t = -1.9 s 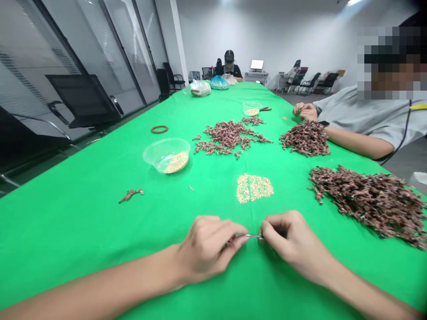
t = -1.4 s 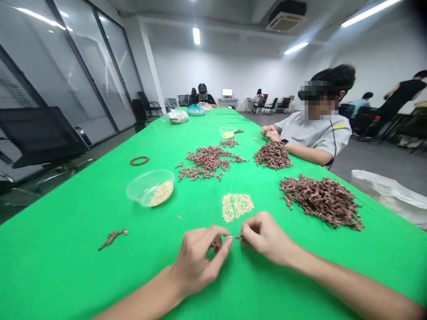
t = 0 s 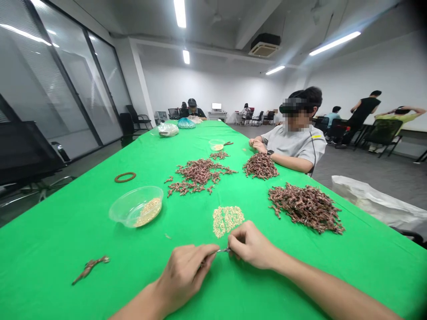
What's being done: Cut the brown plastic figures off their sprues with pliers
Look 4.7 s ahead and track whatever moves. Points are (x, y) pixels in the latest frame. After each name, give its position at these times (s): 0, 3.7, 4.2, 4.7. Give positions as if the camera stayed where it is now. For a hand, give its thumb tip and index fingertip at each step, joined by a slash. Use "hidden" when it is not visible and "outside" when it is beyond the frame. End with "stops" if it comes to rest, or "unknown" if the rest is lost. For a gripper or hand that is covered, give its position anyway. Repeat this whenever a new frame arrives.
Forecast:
right hand: (231, 244)/(236, 259) (232, 250)/(246, 255) (232, 247)/(245, 253) (233, 244)/(245, 251)

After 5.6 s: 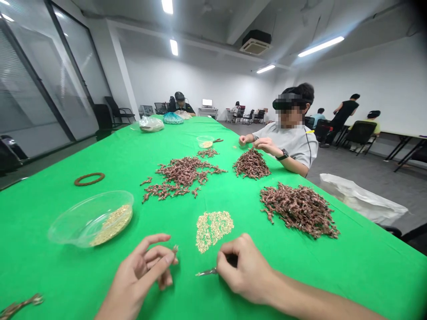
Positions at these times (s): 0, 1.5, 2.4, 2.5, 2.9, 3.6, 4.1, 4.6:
black-handled pliers: (215, 270) (202, 252) (201, 270) (202, 270) (208, 261) (207, 260) (202, 264) (198, 263)
left hand: (173, 250)/(170, 240) (174, 249)/(167, 254) (179, 254)/(174, 256) (182, 258)/(174, 257) (183, 264)/(183, 258) (173, 257)/(176, 252) (178, 257)/(185, 256) (172, 258)/(186, 252)
right hand: (220, 262)/(234, 273) (209, 248)/(217, 258) (207, 265)/(213, 270) (208, 265)/(214, 271) (213, 253)/(218, 264) (211, 254)/(213, 264) (205, 258)/(210, 270) (201, 256)/(207, 269)

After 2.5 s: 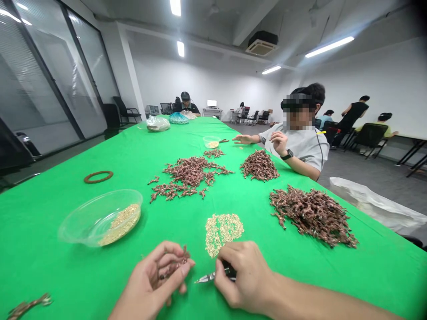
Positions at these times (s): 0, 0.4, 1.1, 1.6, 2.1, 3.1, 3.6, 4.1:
black-handled pliers: (213, 276) (219, 266) (219, 266) (214, 269) (209, 268) (212, 272) stops
brown plastic figure on sprue: (176, 265) (181, 261) (181, 254) (188, 264) (187, 262) (189, 267) (189, 269) (190, 271)
left hand: (194, 262)/(184, 260) (195, 269)/(193, 262) (184, 261)/(187, 256) (190, 262)/(196, 261) (183, 262)/(198, 256) (192, 278)/(201, 265) (193, 284)/(200, 274) (193, 284)/(204, 280)
right hand: (219, 270)/(225, 277) (224, 258)/(230, 271) (223, 260)/(225, 270) (217, 263)/(222, 277) (212, 261)/(218, 276) (215, 263)/(217, 279) (215, 265)/(218, 282) (215, 265)/(222, 285)

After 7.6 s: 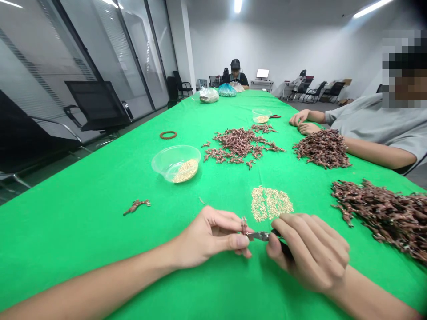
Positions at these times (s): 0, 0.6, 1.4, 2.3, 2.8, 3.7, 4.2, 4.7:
left hand: (251, 247)/(255, 250) (251, 245)/(256, 248) (248, 235)/(259, 247) (246, 248)/(255, 244) (248, 245)/(255, 247) (248, 236)/(253, 247) (248, 238)/(256, 242) (248, 232)/(254, 237)
right hand: (271, 236)/(272, 227) (274, 236)/(273, 226) (275, 233)/(274, 226) (275, 235)/(273, 236) (272, 228)/(283, 248) (273, 238)/(275, 230) (271, 236)/(272, 234) (273, 224)/(276, 237)

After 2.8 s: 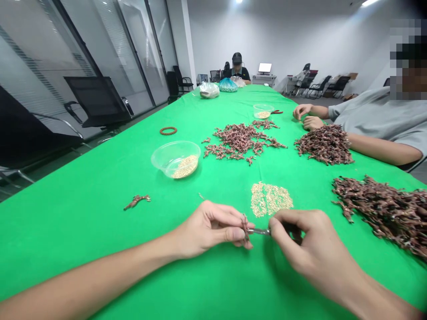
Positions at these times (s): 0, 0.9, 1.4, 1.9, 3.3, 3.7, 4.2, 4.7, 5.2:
left hand: (247, 239)/(254, 241) (247, 231)/(252, 241) (247, 233)/(255, 236) (247, 226)/(253, 232) (248, 229)/(249, 243) (247, 231)/(250, 240) (249, 236)/(256, 238) (246, 226)/(253, 229) (247, 227)/(252, 236)
right hand: (271, 223)/(281, 243) (272, 232)/(274, 224) (270, 231)/(272, 228) (272, 219)/(275, 232) (271, 233)/(275, 224) (270, 235)/(274, 228) (265, 233)/(278, 261) (271, 230)/(271, 223) (272, 231)/(273, 222)

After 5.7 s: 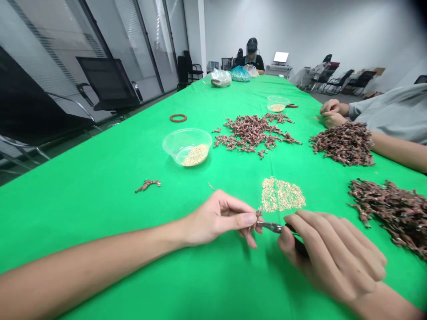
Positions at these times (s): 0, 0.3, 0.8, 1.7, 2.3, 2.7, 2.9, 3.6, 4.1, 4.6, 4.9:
black-handled pliers: (280, 228) (277, 227) (280, 219) (279, 225) (288, 230) (286, 214) (284, 216) (273, 227) (274, 226) (272, 228) (271, 228)
brown plastic figure on sprue: (258, 220) (256, 216) (255, 208) (256, 217) (260, 217) (256, 210) (254, 210) (249, 215) (250, 220) (248, 225) (248, 226)
left hand: (261, 223)/(264, 233) (260, 222)/(266, 225) (260, 216)/(263, 216) (260, 221)/(265, 228) (262, 229)/(268, 223) (261, 223)/(260, 219) (260, 223)/(258, 217) (260, 232)/(248, 218) (261, 235)/(256, 219) (263, 235)/(246, 224) (262, 239)/(245, 226)
right hand: (283, 228)/(287, 221) (282, 223)/(285, 230) (282, 213)/(284, 232) (282, 222)/(283, 218) (274, 213)/(282, 246) (284, 205)/(291, 229) (287, 211)/(287, 225) (279, 226)/(277, 225) (279, 225)/(276, 225) (276, 227)/(276, 228) (275, 226)/(277, 228)

